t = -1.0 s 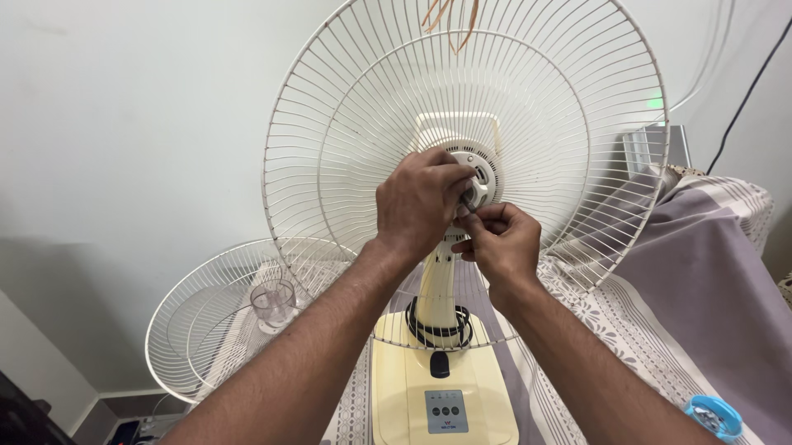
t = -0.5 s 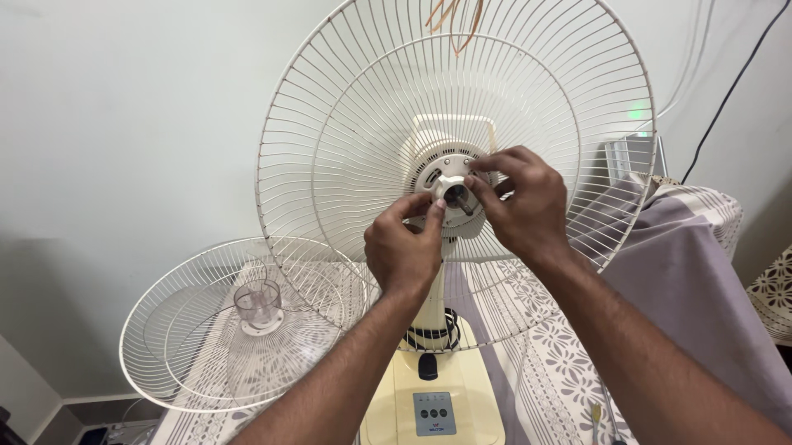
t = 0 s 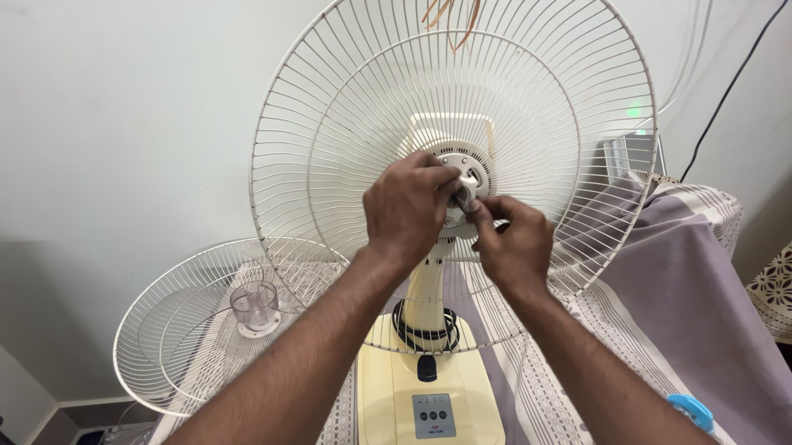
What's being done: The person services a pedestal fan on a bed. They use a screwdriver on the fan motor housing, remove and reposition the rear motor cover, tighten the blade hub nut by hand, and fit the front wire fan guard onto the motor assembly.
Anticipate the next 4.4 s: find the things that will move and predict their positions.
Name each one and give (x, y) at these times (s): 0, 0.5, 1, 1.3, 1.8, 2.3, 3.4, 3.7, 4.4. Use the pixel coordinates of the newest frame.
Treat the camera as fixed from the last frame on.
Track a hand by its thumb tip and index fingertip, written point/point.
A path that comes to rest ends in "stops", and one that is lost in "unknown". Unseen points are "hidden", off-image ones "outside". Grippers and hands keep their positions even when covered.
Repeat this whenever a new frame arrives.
left hand: (455, 184)/(455, 179) (440, 202)/(423, 191) (443, 215)/(429, 212) (439, 199)/(430, 187) (452, 189)/(444, 164) (441, 215)/(428, 213) (443, 208)/(423, 196) (441, 211)/(427, 202) (456, 184)/(456, 165)
right hand: (477, 207)/(476, 205) (482, 192)/(491, 183) (460, 187)/(459, 175) (470, 199)/(474, 194) (472, 213)/(475, 211) (458, 188)/(455, 176) (476, 182)/(486, 165) (459, 188)/(458, 174) (464, 216)/(466, 215)

